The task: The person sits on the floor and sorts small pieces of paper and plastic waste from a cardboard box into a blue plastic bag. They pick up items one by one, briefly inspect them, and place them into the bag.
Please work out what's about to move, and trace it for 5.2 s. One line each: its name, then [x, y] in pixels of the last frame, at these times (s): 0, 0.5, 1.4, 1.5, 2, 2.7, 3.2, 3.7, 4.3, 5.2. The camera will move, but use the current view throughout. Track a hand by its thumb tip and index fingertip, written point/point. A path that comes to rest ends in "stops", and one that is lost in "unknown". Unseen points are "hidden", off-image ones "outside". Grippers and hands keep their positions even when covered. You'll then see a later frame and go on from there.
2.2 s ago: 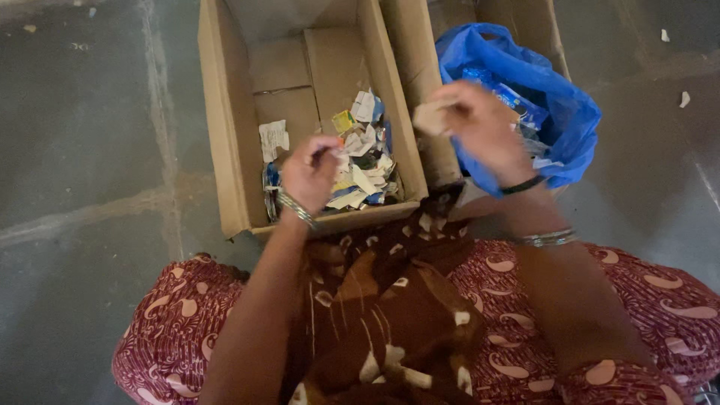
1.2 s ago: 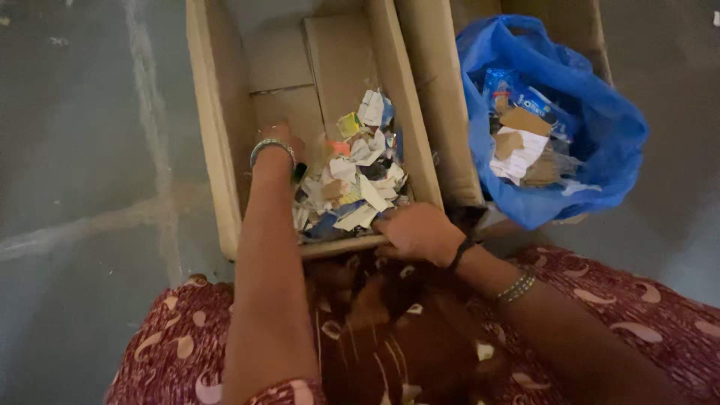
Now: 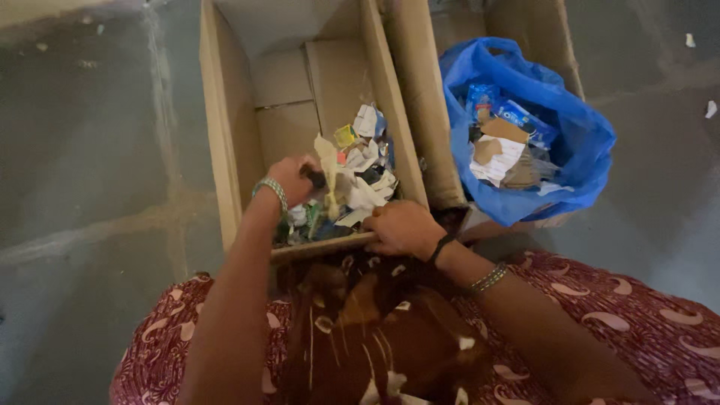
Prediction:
pale yellow plastic strip: [328, 169] [341, 167] [508, 84] [505, 97] [539, 147] stops
curved black plastic piece: [314, 177] [335, 182] [342, 183] [340, 184] [339, 176] [338, 172] [351, 177] [457, 118] hidden hidden
grey-brown paper scrap: hidden [359, 187] [362, 191] [361, 191] [364, 186] [520, 93] [523, 110] stops
left hand: [310, 182]/[314, 171] [336, 185]/[333, 173] [344, 187]/[340, 178] [343, 187]/[340, 177] [343, 180]/[342, 166] [338, 177]/[341, 171] [350, 181]/[349, 174] [334, 169]/[336, 157] [335, 186]/[330, 179] [370, 154]/[371, 136]
right hand: [371, 250]/[371, 229] [379, 191]/[377, 173] [551, 109]/[550, 101] [545, 117]/[549, 106] [369, 186]/[365, 163] [550, 101]/[557, 81] [386, 172]/[380, 159] [460, 124]/[447, 111] [380, 208]/[378, 191] [369, 258]/[365, 230]

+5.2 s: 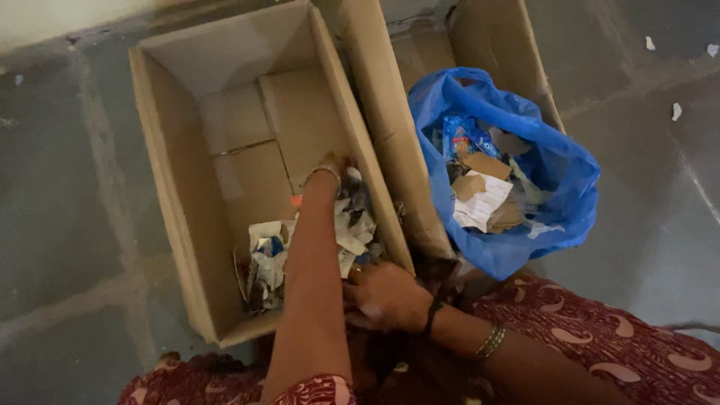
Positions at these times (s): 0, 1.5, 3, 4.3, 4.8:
white printed paper scrap: hidden [335, 235] [488, 217] stops
pale blue-white paper scrap: hidden [322, 228] [330, 235] [497, 135] [494, 135]
small blue wrapper scrap: hidden hidden [316, 256] [314, 236] [323, 243]
left hand: [343, 183]/[343, 164] [333, 237]/[334, 233] [339, 248]/[342, 238] [326, 237]/[335, 236] [339, 241]/[347, 240]
right hand: [348, 320]/[342, 288] [357, 220]/[354, 202] [346, 244]/[332, 229] [533, 135]/[537, 115] [331, 253]/[321, 238]

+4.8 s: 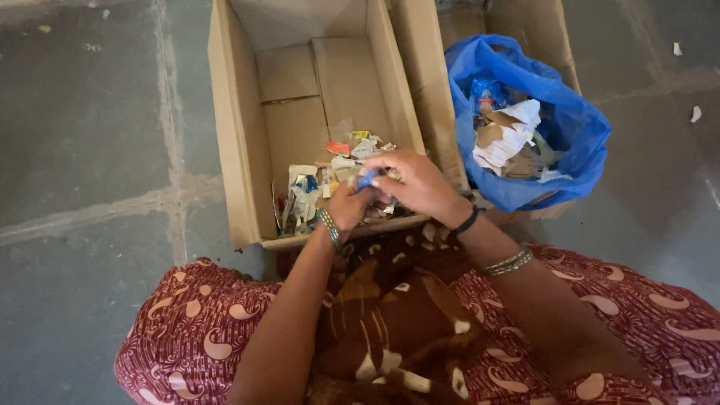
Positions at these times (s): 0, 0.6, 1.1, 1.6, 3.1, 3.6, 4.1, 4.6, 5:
small blue wrapper scrap: [368, 178] [458, 156] [539, 136] [539, 136] [539, 136] [539, 136] [539, 136] hidden hidden
dark wrapper strip: hidden hidden hidden hidden hidden [349, 145] [358, 160] [460, 107] [507, 124]
crumpled white paper scrap: hidden hidden hidden hidden hidden [339, 161] [346, 176] [344, 171] [339, 169]
left hand: [377, 187]/[384, 188] [351, 167]/[368, 166] [345, 162]/[369, 158] [358, 172]/[352, 145] [381, 175]/[384, 155] [334, 145]/[334, 138] [339, 157]/[339, 155] [338, 153]/[335, 150] [333, 149]/[331, 144]
right hand: [375, 183]/[369, 168] [496, 115]/[504, 97] [385, 184]/[382, 179] [511, 106]/[515, 89] [485, 125]/[486, 87] [417, 162]/[410, 144] [373, 178]/[371, 157] [491, 114]/[485, 101] [427, 150]/[422, 142]

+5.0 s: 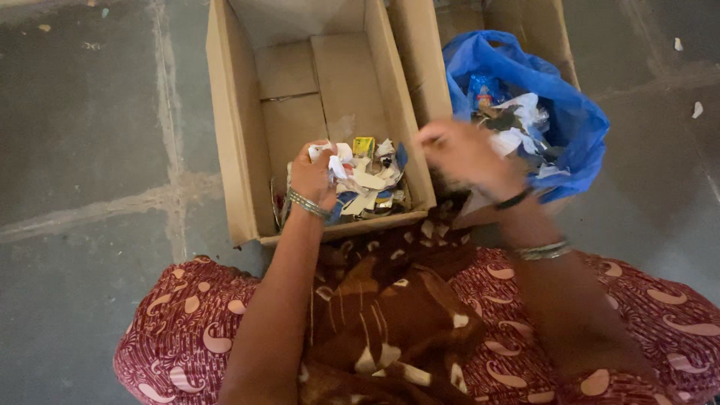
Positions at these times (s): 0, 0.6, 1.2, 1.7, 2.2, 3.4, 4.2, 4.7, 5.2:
orange scrap: hidden hidden hidden hidden hidden [372, 167] [530, 143] stops
thin white paper strip: hidden [415, 135] [502, 113] [502, 113] [502, 113] [502, 113] hidden hidden hidden
crumpled white paper scrap: [336, 168] [341, 172] [364, 176] [482, 105] [534, 127] [534, 127] hidden hidden hidden
small white paper scrap: [344, 152] [343, 150] [362, 158] [363, 161] [378, 165] [554, 122] hidden hidden hidden
white and tan paper scrap: hidden hidden hidden hidden hidden [350, 172] [352, 158] [377, 160] [461, 123]
folded white paper scrap: hidden hidden hidden hidden hidden hidden [358, 179] [380, 181] [365, 184]
left hand: [331, 148]/[329, 143] [336, 149]/[332, 144] [351, 160]/[347, 149] [353, 163]/[349, 152] [364, 162]/[362, 152] [340, 145]/[352, 142] [357, 160]/[366, 140] [377, 172]/[385, 147] [363, 172]/[364, 154]
right hand: [424, 149]/[419, 141] [453, 139]/[451, 133] [382, 172]/[386, 143] [492, 109]/[486, 95] [384, 164]/[380, 151] [379, 172]/[374, 162] [454, 126]/[450, 113] [387, 161]/[387, 163] [471, 120]/[467, 117]

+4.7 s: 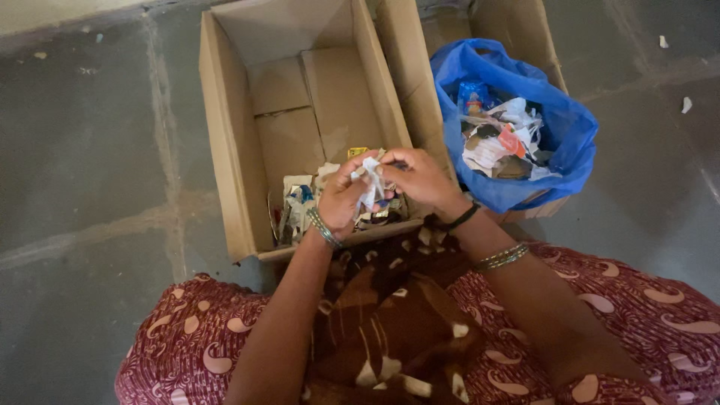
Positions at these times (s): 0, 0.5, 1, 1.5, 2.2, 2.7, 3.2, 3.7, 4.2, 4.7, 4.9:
yellow sachet wrapper: [357, 152] [357, 152] [357, 152] [357, 152] [357, 152] [357, 152] [357, 152] [357, 152] [355, 167] [354, 183] [346, 188]
white and tan paper scrap: [368, 169] [450, 129] [516, 129] stops
folded white paper scrap: [372, 189] [357, 192] [358, 181] [365, 188] [443, 162] [505, 141] stops
narrow white paper scrap: hidden hidden [351, 202] [358, 210] [344, 196] [382, 168] hidden hidden hidden hidden hidden
left hand: [368, 180]/[376, 156] [356, 181]/[356, 163] [348, 167]/[355, 159] [357, 163]/[374, 152] [323, 151]/[345, 151] [305, 148]/[349, 130] [345, 173]/[344, 168] [369, 175]/[358, 133] [379, 165]/[379, 158] [334, 176]/[329, 177] [332, 182]/[332, 183]
right hand: [378, 169]/[378, 171] [459, 125]/[456, 122] [420, 142]/[417, 134] [372, 180]/[372, 173] [457, 124]/[456, 115] [385, 163]/[381, 157] [461, 130]/[454, 126] [370, 254]/[376, 223] [373, 248]/[378, 224] [374, 250]/[378, 229] [375, 199]/[373, 193]

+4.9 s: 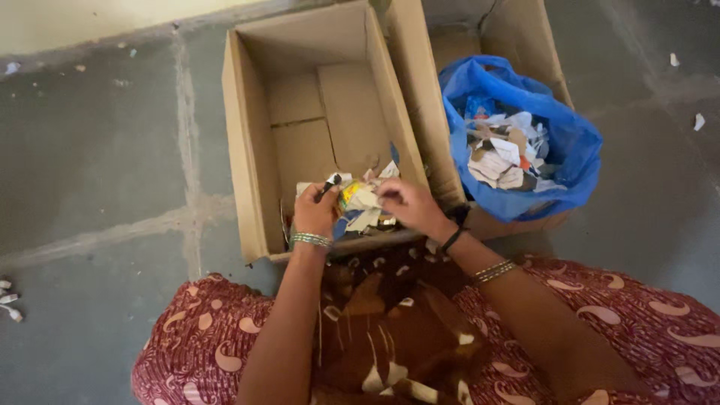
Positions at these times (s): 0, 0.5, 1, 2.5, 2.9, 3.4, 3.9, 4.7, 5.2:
yellow sachet wrapper: [350, 194] [415, 176] [494, 154] stops
dark blue and white wrapper: [328, 186] [344, 185] [345, 176] hidden hidden hidden hidden hidden hidden
clear plastic scrap: hidden hidden hidden [357, 184] [369, 183] [431, 134] [506, 134] hidden hidden
red and yellow wrapper scrap: hidden hidden hidden [344, 178] [348, 182] [347, 181] [352, 185] [383, 180] [517, 156]
left hand: [337, 189]/[337, 191] [351, 190]/[352, 193] [351, 180]/[355, 185] [347, 179]/[345, 170] [349, 179]/[347, 171] [344, 178]/[344, 171] [354, 188]/[354, 178] [365, 190]/[362, 175] [310, 178]/[307, 174]
right hand: [378, 205]/[376, 200] [386, 183]/[380, 178] [473, 128]/[476, 113] [387, 174]/[382, 158] [384, 184]/[379, 167] [457, 135]/[454, 119] [529, 118]/[535, 106] [393, 167]/[386, 166] [518, 107]/[516, 100]

